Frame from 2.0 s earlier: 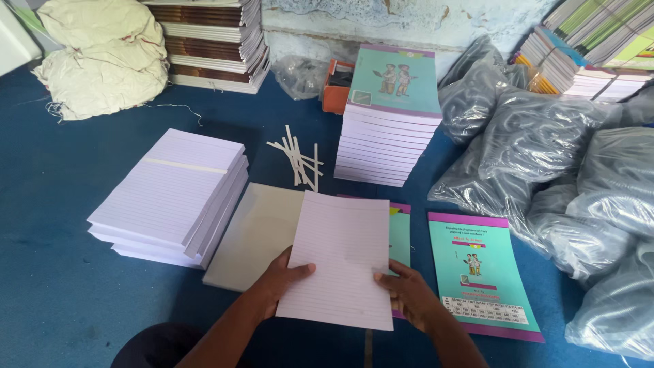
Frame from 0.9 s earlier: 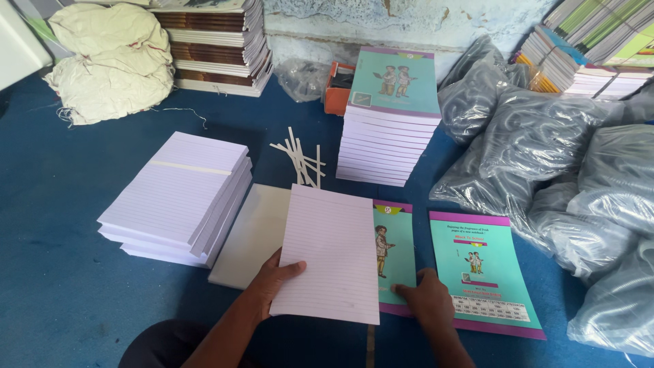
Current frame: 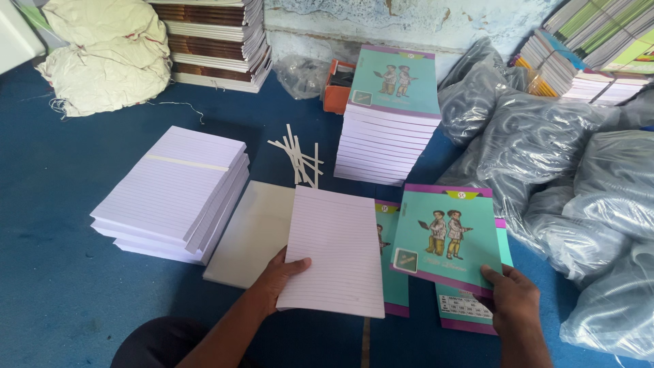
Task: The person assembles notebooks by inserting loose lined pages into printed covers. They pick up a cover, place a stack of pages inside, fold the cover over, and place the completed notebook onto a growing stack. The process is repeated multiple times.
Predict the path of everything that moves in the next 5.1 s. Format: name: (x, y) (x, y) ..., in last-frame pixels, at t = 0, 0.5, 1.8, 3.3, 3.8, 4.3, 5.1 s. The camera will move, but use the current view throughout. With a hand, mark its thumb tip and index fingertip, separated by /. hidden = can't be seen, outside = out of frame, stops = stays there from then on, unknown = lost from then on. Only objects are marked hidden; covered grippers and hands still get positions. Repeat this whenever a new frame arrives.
teal front cover with two cartoon students: (447, 236) (390, 247) (347, 257) stops
teal back cover with printed table: (472, 292) (472, 292) (472, 292) (472, 292) (472, 292) (468, 270) (497, 248)
left hand: (311, 262)/(303, 247) (322, 267)/(318, 252) (298, 249)/(312, 256) (310, 249)/(314, 253) (316, 261)/(310, 251) (317, 260)/(312, 249) (320, 260)/(313, 247)
right hand: (486, 267)/(488, 269) (430, 273)/(429, 273) (378, 287)/(396, 267) (373, 290)/(392, 271) (398, 279)/(418, 274) (423, 299)/(453, 290) (514, 255)/(518, 254)

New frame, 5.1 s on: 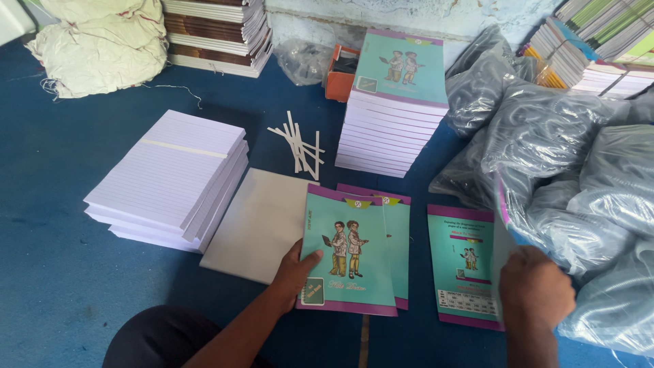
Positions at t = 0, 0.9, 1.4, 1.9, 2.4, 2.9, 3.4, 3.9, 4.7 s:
teal front cover with two cartoon students: (347, 250) (301, 204) (363, 234) (382, 235) (381, 241) (381, 242) (380, 243) (379, 245) (369, 244)
teal back cover with printed table: (505, 245) (381, 246) (411, 247) (381, 298) hidden hidden hidden hidden hidden
left hand: (321, 253)/(313, 239) (277, 220)/(272, 210) (334, 239)/(329, 225) (353, 238)/(343, 226) (355, 242)/(347, 230) (355, 243)/(346, 232) (354, 243)/(347, 232) (353, 244)/(349, 237) (335, 255)/(325, 255)
right hand: (517, 251)/(522, 250) (420, 260)/(419, 259) (419, 271)/(413, 269) (430, 270)/(416, 274) (438, 258)/(415, 275) (419, 267)/(416, 281) (415, 266)/(412, 278) (412, 267)/(412, 269) (397, 268)/(399, 268)

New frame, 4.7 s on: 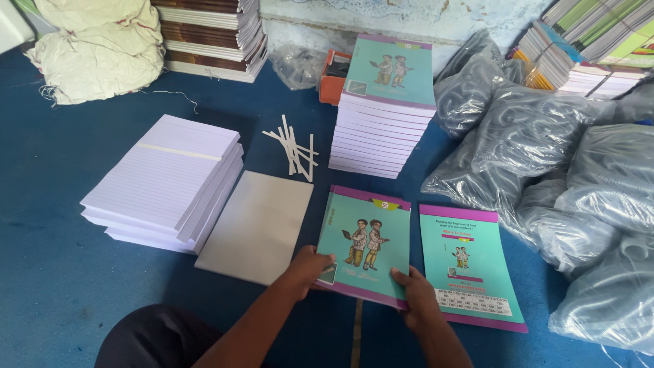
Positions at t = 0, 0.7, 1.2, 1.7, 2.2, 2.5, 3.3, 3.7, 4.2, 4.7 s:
clear plastic sheet: (256, 226) (256, 226) (256, 226) (256, 226) (258, 226) (260, 229) (309, 233) (343, 242) (352, 247) (359, 248)
left hand: (332, 256)/(323, 256) (332, 260)/(321, 252) (313, 257)/(307, 252) (294, 264)/(276, 250) (273, 245)/(273, 247) (275, 237)/(271, 246) (341, 239)/(337, 246) (382, 267)/(372, 268) (338, 255)/(320, 226) (340, 263)/(317, 244)

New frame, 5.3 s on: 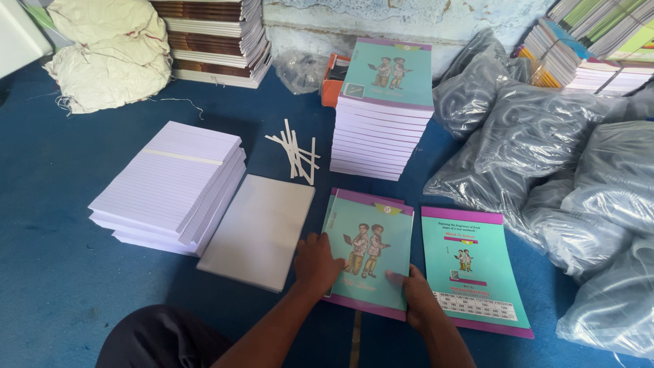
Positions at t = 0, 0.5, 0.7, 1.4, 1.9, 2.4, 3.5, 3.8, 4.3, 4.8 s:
bunch of lined pages: hidden hidden hidden (357, 196) (360, 210) (377, 211) (376, 214) (377, 216) (360, 213) (344, 210)
teal front cover with two cartoon students: (366, 251) (367, 251) (370, 244) (368, 233) (367, 241) (374, 240) (372, 242) (372, 242) (364, 241) (354, 240)
clear plastic sheet: (365, 250) (367, 251) (370, 244) (368, 233) (367, 241) (374, 240) (372, 242) (372, 242) (364, 241) (354, 240)
left hand: (344, 265)/(325, 243) (345, 265)/(327, 242) (343, 259)/(325, 241) (328, 209)/(305, 174) (324, 226)/(307, 200) (312, 227)/(313, 213) (317, 232)/(311, 216) stops
right hand: (389, 273)/(398, 267) (388, 271)/(395, 266) (394, 257)/(402, 242) (394, 232)/(377, 199) (399, 241)/(405, 224) (430, 249)/(435, 215) (426, 249)/(425, 235) (435, 244)/(441, 221) (349, 240)/(355, 186) (353, 230)/(351, 216)

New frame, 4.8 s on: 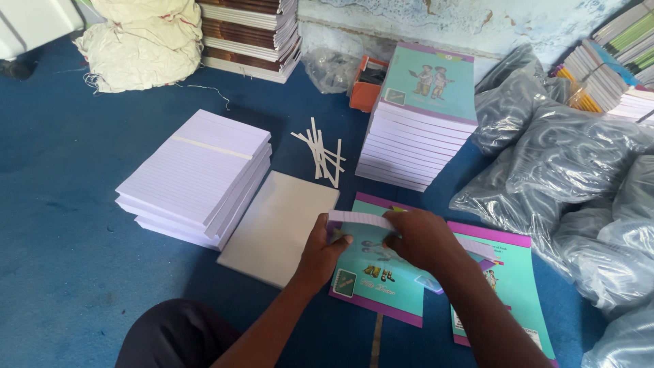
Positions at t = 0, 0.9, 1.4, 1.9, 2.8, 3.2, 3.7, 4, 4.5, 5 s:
bunch of lined pages: (378, 221) (401, 159) (434, 184) (429, 191) (431, 188) (429, 193) (427, 191) (426, 194) (427, 167) hidden
teal front cover with two cartoon students: (386, 254) (404, 234) (414, 234) (411, 235) (410, 233) (409, 237) (407, 235) (407, 238) (407, 228) (424, 193)
clear plastic sheet: (386, 254) (404, 234) (414, 234) (411, 235) (410, 233) (409, 237) (407, 235) (407, 238) (407, 228) (424, 193)
left hand: (349, 238)/(343, 223) (375, 226)/(368, 208) (382, 220)/(374, 211) (381, 226)/(368, 208) (372, 223)/(364, 213) (372, 225)/(363, 213) (368, 227)/(363, 215) (368, 229)/(359, 217) (369, 221)/(358, 216) (387, 165)/(376, 168)
right hand: (387, 244)/(385, 228) (434, 229)/(431, 216) (437, 241)/(436, 236) (432, 241)/(443, 231) (434, 244)/(442, 230) (434, 246)/(445, 229) (442, 254)/(440, 241) (443, 258)/(443, 250) (448, 250)/(447, 241) (478, 204)/(470, 197)

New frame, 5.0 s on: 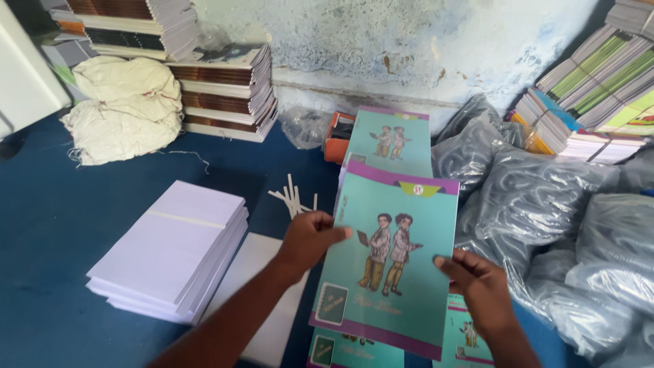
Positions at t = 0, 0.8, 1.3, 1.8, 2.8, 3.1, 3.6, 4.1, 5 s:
teal front cover with two cartoon students: (388, 256) (398, 133) (392, 130) (390, 134) (392, 138) stops
clear plastic sheet: (388, 256) (398, 133) (392, 130) (390, 134) (392, 138) stops
left hand: (349, 231)/(341, 233) (368, 114)/(362, 115) (365, 113)/(357, 116) (364, 118)/(353, 117) (366, 122)/(352, 120) stops
right hand: (442, 263)/(435, 256) (436, 128)/(436, 135) (425, 124)/(427, 129) (423, 128)/(425, 133) (423, 133)/(424, 139) (424, 132)/(427, 137) (422, 134)/(431, 144) (419, 135)/(435, 140) (421, 140)/(432, 144)

